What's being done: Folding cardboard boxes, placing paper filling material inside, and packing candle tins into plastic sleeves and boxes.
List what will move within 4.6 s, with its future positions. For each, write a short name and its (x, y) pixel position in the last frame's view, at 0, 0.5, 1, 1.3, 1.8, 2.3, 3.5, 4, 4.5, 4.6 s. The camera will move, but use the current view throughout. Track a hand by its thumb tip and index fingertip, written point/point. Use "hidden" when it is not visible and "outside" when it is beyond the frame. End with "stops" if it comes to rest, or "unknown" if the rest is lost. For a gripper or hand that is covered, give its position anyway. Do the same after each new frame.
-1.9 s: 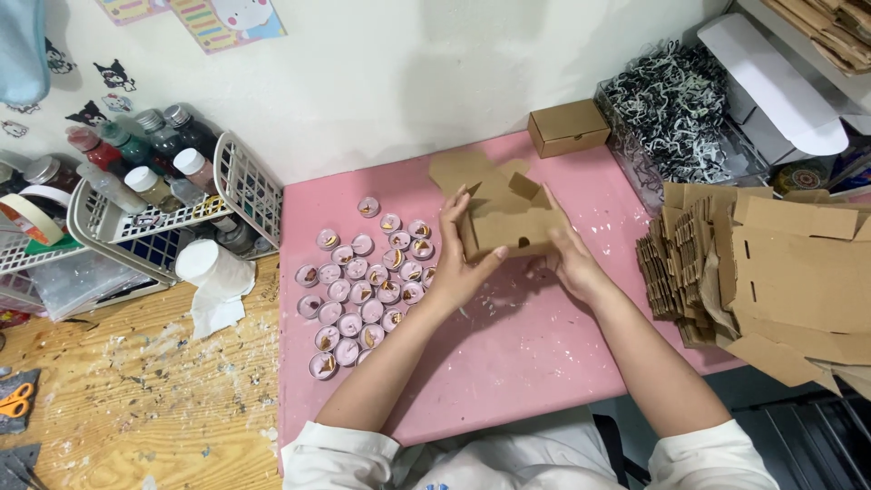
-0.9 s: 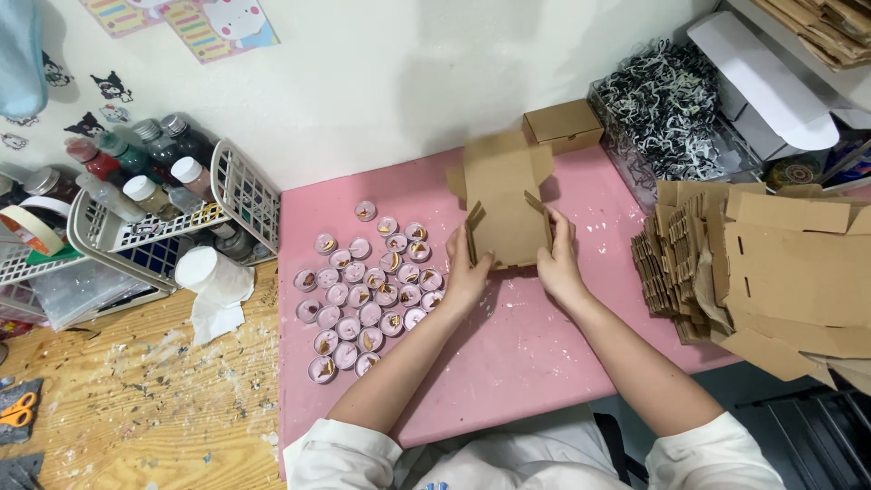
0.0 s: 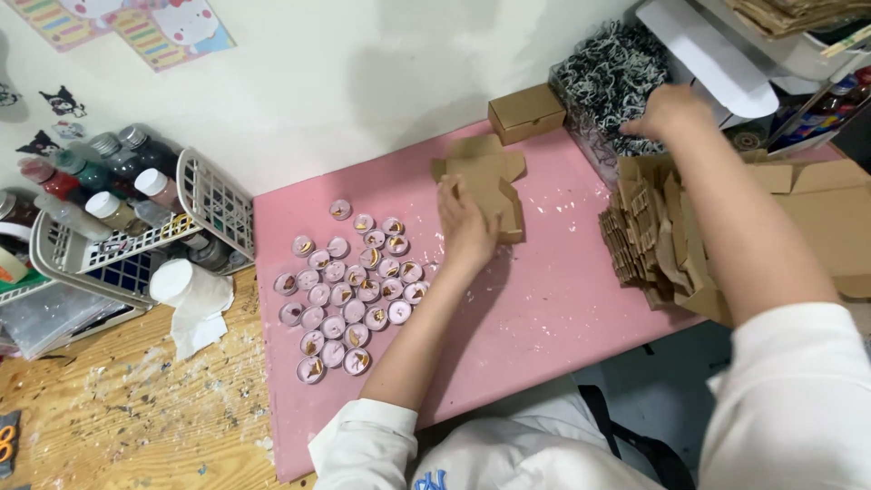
bunch of black and white shredded paper: hidden (635, 106) (614, 95) (510, 113) (477, 142) (489, 174) (488, 210) (500, 203) stops
left hand: (499, 213)/(455, 178) (603, 155)/(590, 101) (609, 92)/(605, 86) (507, 110)/(507, 108) (480, 142)/(480, 135) (484, 180)/(476, 160) (455, 189)/(455, 167) (484, 216)/(488, 215) (487, 212)/(498, 212) (489, 215)/(496, 213)
right hand: (622, 130)/(663, 118) (647, 106)/(656, 95) (616, 123)/(615, 99) (641, 99)/(642, 99) (488, 178)/(486, 95) (507, 194)/(496, 171) (515, 194)/(502, 196) (556, 125)/(548, 117) (629, 155)/(635, 147) (635, 149)/(641, 144)

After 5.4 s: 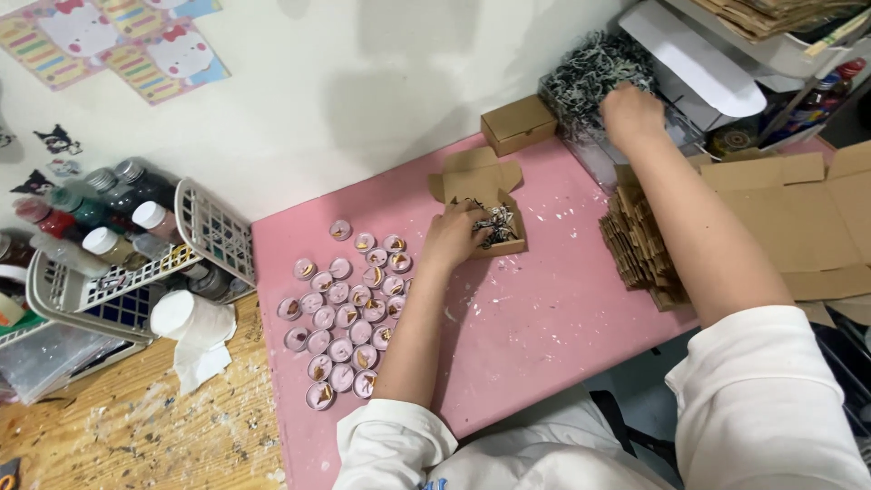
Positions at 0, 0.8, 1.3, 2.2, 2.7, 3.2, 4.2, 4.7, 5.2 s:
bunch of black and white shredded paper: (494, 225) (453, 270) stops
clear plastic sleeve: hidden (496, 247) (475, 277) (424, 236) (400, 219) (423, 267) (467, 281) (469, 273) (481, 213)
pink candle tin: hidden (418, 327) (418, 327) (418, 327) (418, 328) (466, 232) (468, 241) (466, 264) (492, 218)
left hand: (487, 233)/(486, 217) (483, 225)/(472, 187) (473, 244)/(471, 238) (405, 217)/(405, 211) (389, 209)/(381, 204) (415, 229)/(409, 226) (474, 265)/(468, 254) (464, 248)/(464, 241) (452, 216)/(440, 193)
right hand: (618, 116)/(612, 110) (510, 224)/(504, 189) (492, 244)/(483, 226) (465, 279)/(460, 276) (428, 345)/(430, 311) (477, 252)/(468, 213) (489, 243)/(476, 223) (484, 241)/(473, 216) (508, 207)/(505, 194)

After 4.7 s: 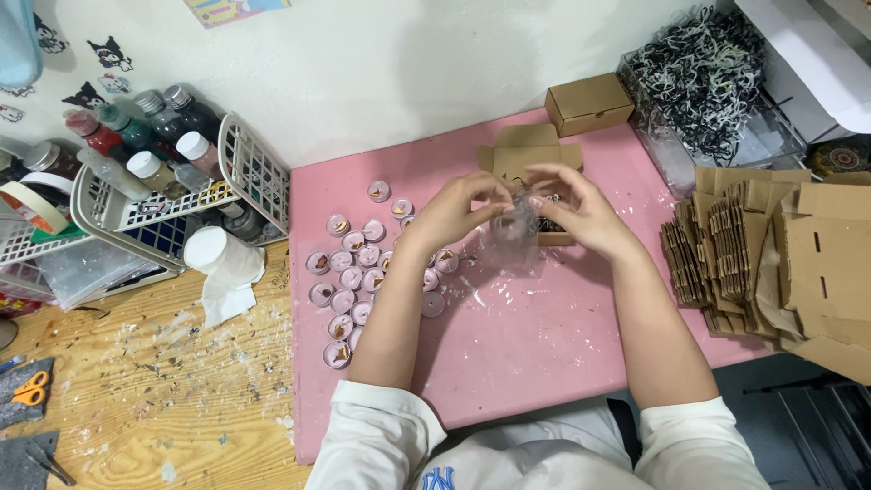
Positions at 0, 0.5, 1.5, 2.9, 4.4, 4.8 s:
brown cardboard box: (533, 197) (533, 197) (533, 197) (539, 195) (515, 202) (514, 202)
bunch of black and white shredded paper: (547, 220) (547, 220) (547, 220) (519, 215) hidden hidden
clear plastic sleeve: (509, 238) (531, 178) (524, 208) (539, 207) hidden hidden
pink candle tin: (510, 226) (545, 182) (532, 208) hidden hidden hidden
left hand: (508, 211)/(508, 204) (500, 176)/(491, 150) (495, 204)/(481, 202) (530, 228)/(465, 155) (511, 229)/(469, 179) (500, 215)/(467, 180)
right hand: (530, 207)/(523, 179) (562, 175)/(560, 161) (555, 197)/(557, 182) (574, 172)/(580, 146) (543, 208)/(539, 181) (543, 209)/(538, 185)

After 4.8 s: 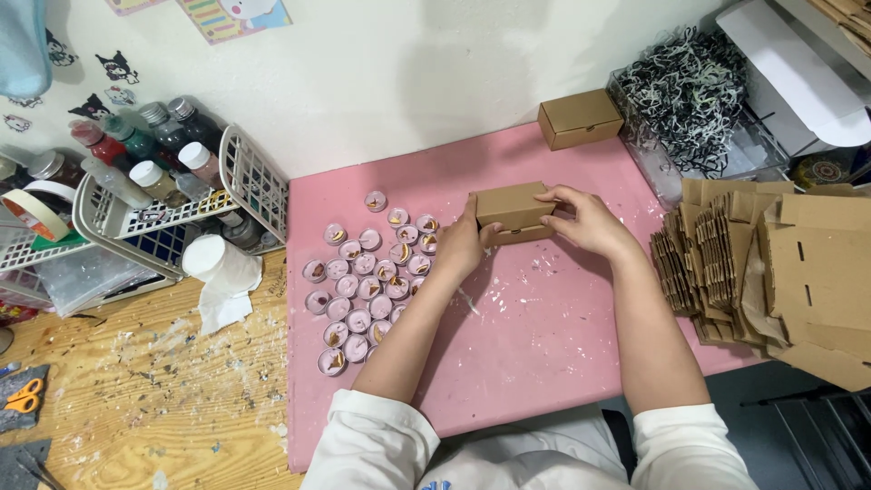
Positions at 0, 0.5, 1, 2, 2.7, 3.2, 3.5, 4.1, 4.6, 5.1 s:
brown cardboard box: (514, 214) (514, 215) (512, 205) (514, 127) (523, 122) stops
brown cardboard box: (822, 276) (822, 276) (822, 276) (822, 276) outside (741, 131) (534, 186) (518, 201) (532, 220) (517, 197)
left hand: (500, 227)/(468, 192) (477, 237)/(483, 217) (490, 233)/(487, 217) (498, 156)/(494, 128) (744, 299)/(765, 254) (593, 223)/(604, 150) (497, 238)/(477, 160) (476, 211)/(435, 156) (499, 274)/(484, 170) (496, 225)/(473, 181)
right hand: (542, 221)/(537, 197) (540, 250)/(540, 215) (544, 227)/(536, 215) (541, 167)/(528, 121) (780, 228)/(800, 230) (679, 264)/(680, 245) (547, 292)/(531, 272) (588, 244)/(576, 170) (571, 232)/(576, 177) (586, 224)/(572, 172)

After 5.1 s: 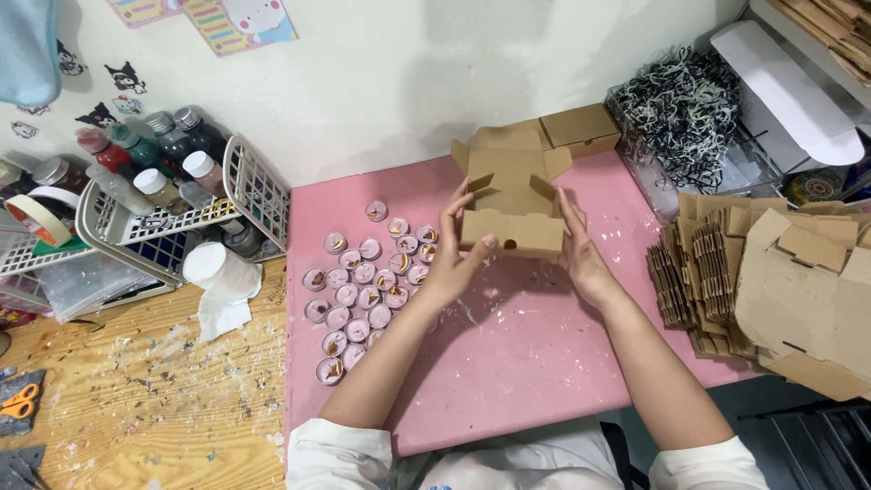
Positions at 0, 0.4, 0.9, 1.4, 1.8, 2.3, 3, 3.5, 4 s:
brown cardboard box: (513, 211) (518, 215) (520, 220) (529, 228) stops
bunch of black and white shredded paper: hidden hidden hidden hidden hidden (686, 147) (623, 128) (518, 152) (516, 168)
left hand: (493, 238)/(470, 194) (494, 247)/(480, 216) (499, 243)/(473, 215) (508, 253)/(497, 228) (603, 222)/(601, 198) (650, 188)/(654, 155) (603, 124)/(606, 124) (515, 150)/(525, 150) (512, 164)/(522, 159)
right hand: (579, 238)/(567, 187) (542, 245)/(560, 204) (554, 244)/(569, 217) (548, 245)/(579, 205) (695, 142)/(718, 115) (704, 161)/(709, 146) (668, 152)/(671, 147) (704, 146)/(707, 132) (583, 218)/(581, 214)

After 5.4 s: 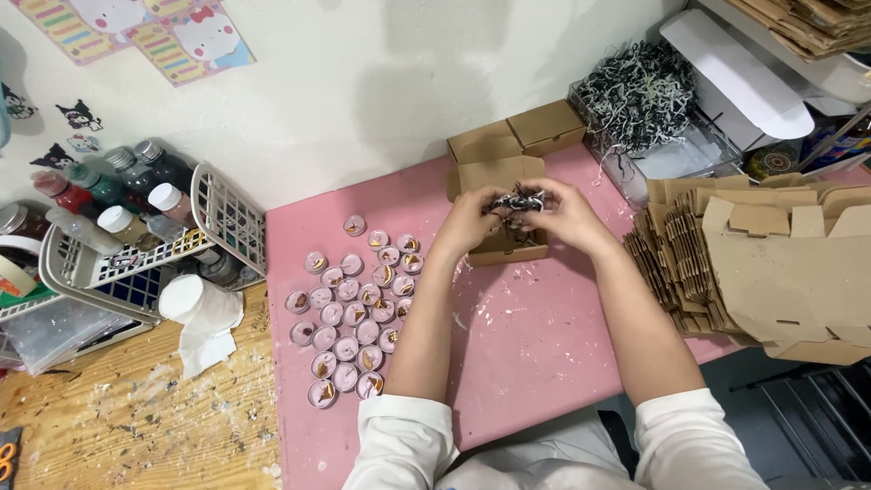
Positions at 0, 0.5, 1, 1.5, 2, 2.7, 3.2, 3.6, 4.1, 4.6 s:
bunch of black and white shredded paper: (517, 208) (500, 226) (501, 236) (505, 233) (514, 234) (514, 232) (512, 230) (514, 230) (501, 238) (501, 238)
clear plastic sleeve: hidden hidden hidden hidden hidden hidden hidden hidden (549, 149) (510, 175)
left hand: (504, 214)/(511, 192) (474, 229)/(478, 205) (487, 221)/(488, 206) (494, 238)/(499, 226) (503, 238)/(507, 224) (508, 234)/(508, 226) (511, 236)/(504, 220) (510, 235)/(504, 219) (507, 208)/(497, 203) (479, 208)/(473, 206)
right hand: (525, 215)/(518, 187) (531, 221)/(525, 195) (517, 229)/(506, 215) (517, 227)/(517, 220) (629, 147)/(638, 141) (647, 180)/(658, 155) (650, 140)/(660, 112) (628, 155)/(658, 120) (542, 160)/(549, 133) (522, 191)/(516, 189)

